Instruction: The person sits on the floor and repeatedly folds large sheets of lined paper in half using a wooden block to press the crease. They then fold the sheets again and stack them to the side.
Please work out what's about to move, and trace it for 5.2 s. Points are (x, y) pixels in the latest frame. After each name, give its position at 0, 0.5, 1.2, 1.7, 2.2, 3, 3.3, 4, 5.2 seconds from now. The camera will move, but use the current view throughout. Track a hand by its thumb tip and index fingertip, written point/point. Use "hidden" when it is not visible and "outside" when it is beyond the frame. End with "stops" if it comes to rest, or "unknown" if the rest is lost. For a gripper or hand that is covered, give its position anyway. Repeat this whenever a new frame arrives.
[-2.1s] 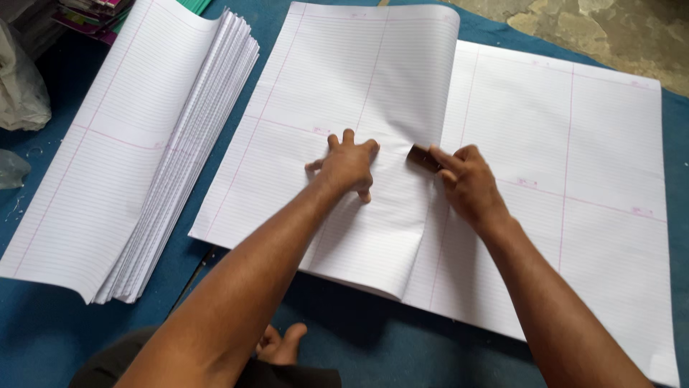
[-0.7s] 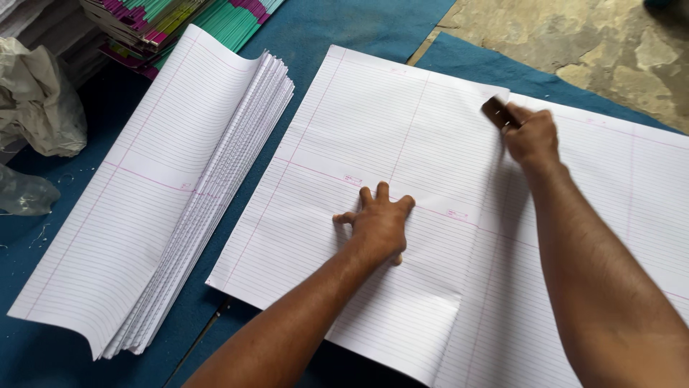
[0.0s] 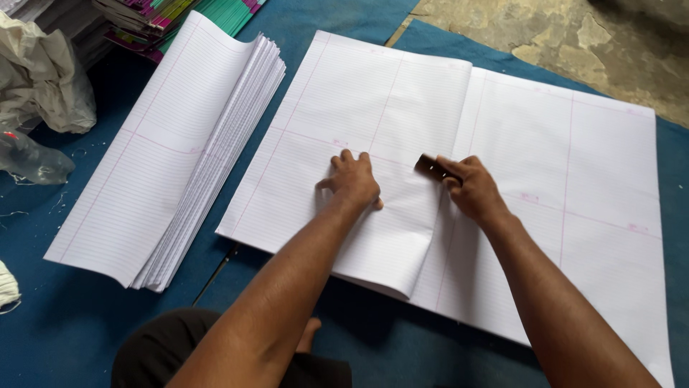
brown wooden block: (435, 169) (416, 266) (473, 231) (529, 223) (539, 247) stops
bunch of lined paper sheets: (353, 156) (349, 162) (351, 157) (352, 156) (349, 157) (400, 170) (397, 170) (375, 159) (360, 156)
left hand: (382, 207)/(364, 161) (380, 206)/(361, 168) (374, 202)/(352, 165) (333, 185)/(314, 167) (330, 184)/(311, 171) (315, 176)/(304, 169) (307, 166)/(305, 161) stops
right hand: (444, 180)/(438, 160) (429, 275)/(409, 256) (482, 249)/(481, 222) (529, 242)/(534, 231) (434, 185)/(445, 194) (492, 198)/(494, 207) (453, 186)/(469, 188) (384, 189)/(409, 154) (344, 180)/(369, 152)

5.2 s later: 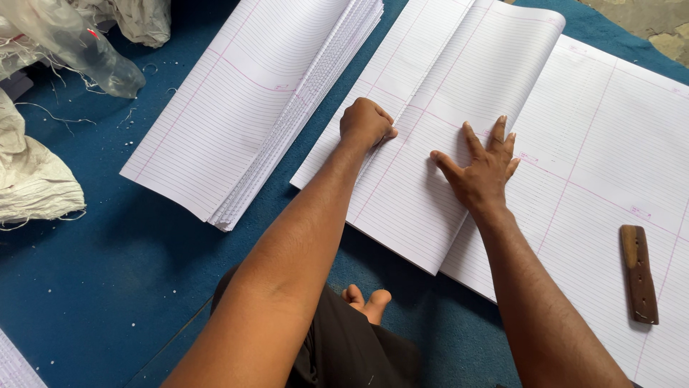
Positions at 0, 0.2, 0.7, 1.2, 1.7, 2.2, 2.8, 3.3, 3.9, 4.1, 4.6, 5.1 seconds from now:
brown wooden block: (638, 274) (638, 274) (638, 274) (638, 274) (634, 275) (629, 275) (490, 165) (461, 193) (512, 97) (527, 69) (551, 37) (542, 51)
left hand: (395, 131)/(390, 126) (394, 131)/(391, 125) (397, 130)/(392, 128) (393, 125)/(403, 103) (407, 138)/(409, 128) (414, 155)/(418, 135) (413, 153)/(445, 111) (413, 151)/(443, 112) (410, 154)/(441, 116) (415, 142)/(442, 116) (418, 141)/(442, 118) (422, 143)/(441, 122)
right hand: (433, 157)/(465, 131) (430, 159)/(463, 131) (426, 161)/(457, 133) (431, 161)/(461, 134) (555, 194)/(576, 176) (615, 274)/(638, 266) (493, 184)/(485, 153) (468, 210)/(459, 183) (512, 121)/(515, 93) (530, 90)/(533, 64) (549, 59)/(560, 35) (541, 72)/(548, 47)

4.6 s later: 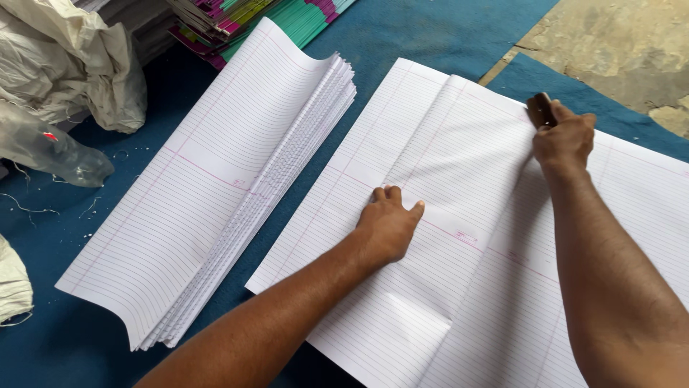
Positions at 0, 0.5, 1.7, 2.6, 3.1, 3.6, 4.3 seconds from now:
brown wooden block: (541, 112) (531, 130) (435, 365) outside outside outside outside
bunch of lined paper sheets: (433, 224) (434, 228) (434, 229) (433, 236) (434, 230) (430, 232) (419, 216)
left hand: (392, 230)/(420, 202) (397, 232)/(420, 205) (396, 222)/(401, 209) (388, 225)/(395, 215) (418, 285)/(413, 263) (452, 331)/(439, 264) (448, 280)/(445, 229)
right hand: (544, 130)/(555, 105) (535, 146)/(542, 119) (446, 334)/(433, 301) outside/(400, 386) (485, 386)/(472, 348) outside outside

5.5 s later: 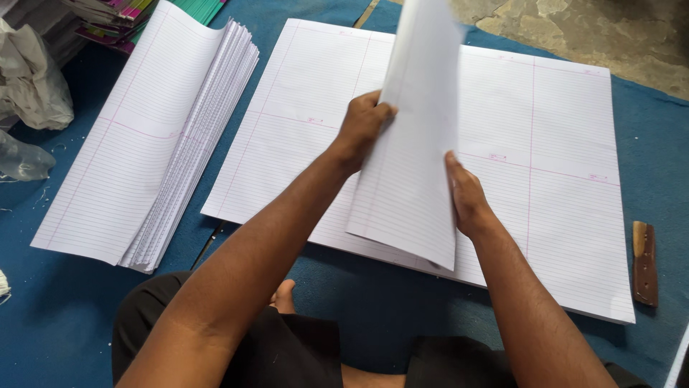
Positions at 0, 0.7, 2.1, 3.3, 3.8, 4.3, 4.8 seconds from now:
bunch of lined paper sheets: (415, 140) (383, 147) (153, 141) (144, 133) stops
left hand: (390, 113)/(402, 111) (352, 148)/(334, 135) (116, 143)/(106, 134) (123, 132)/(96, 105) (284, 162)/(283, 149) (371, 204)/(369, 187) (454, 227)/(457, 217)
right hand: (451, 153)/(439, 162) (394, 175)/(411, 172) (148, 175)/(183, 166) (144, 179)/(185, 183) (299, 180)/(306, 179) (451, 224)/(456, 207) (598, 264)/(622, 253)

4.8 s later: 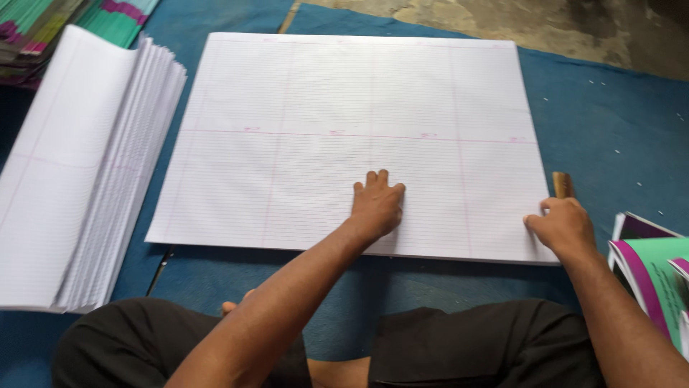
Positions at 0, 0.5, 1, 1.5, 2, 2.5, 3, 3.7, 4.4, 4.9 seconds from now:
bunch of lined paper sheets: (366, 137) (366, 137) (352, 134) (349, 137) stops
left hand: (394, 207)/(396, 197) (452, 219)/(456, 209) (480, 209)/(476, 201) (497, 153)/(504, 166) (476, 118)/(483, 129) (505, 114)/(490, 119) (514, 119)/(488, 114) (519, 123)/(511, 120) (508, 140)/(500, 110) (522, 127)/(510, 124)
right hand: (525, 218)/(544, 205) (537, 230)/(547, 232) (548, 232)/(548, 249) (510, 240)/(525, 247) (525, 257)/(555, 268) (528, 261)/(551, 272) stops

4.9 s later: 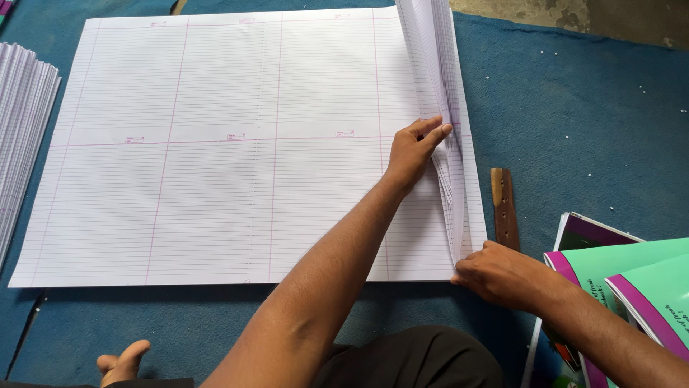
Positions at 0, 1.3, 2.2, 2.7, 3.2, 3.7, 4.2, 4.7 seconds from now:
bunch of lined paper sheets: (273, 140) (274, 138) (272, 137) (275, 139) (276, 139) (275, 138) (274, 147) (262, 152)
left hand: (449, 126)/(442, 121) (437, 146)/(426, 93) (444, 128)/(443, 126) (437, 124)/(438, 131) (449, 124)/(439, 101) (460, 121)/(451, 128) (363, 140)/(363, 149) (229, 161)/(228, 169)
right hand: (453, 283)/(481, 292) (453, 283)/(480, 290) (451, 282)/(476, 289) (448, 197)/(472, 218) (468, 137)/(463, 149) (471, 157)/(478, 168) (365, 157)/(374, 171) (314, 175)/(345, 135)

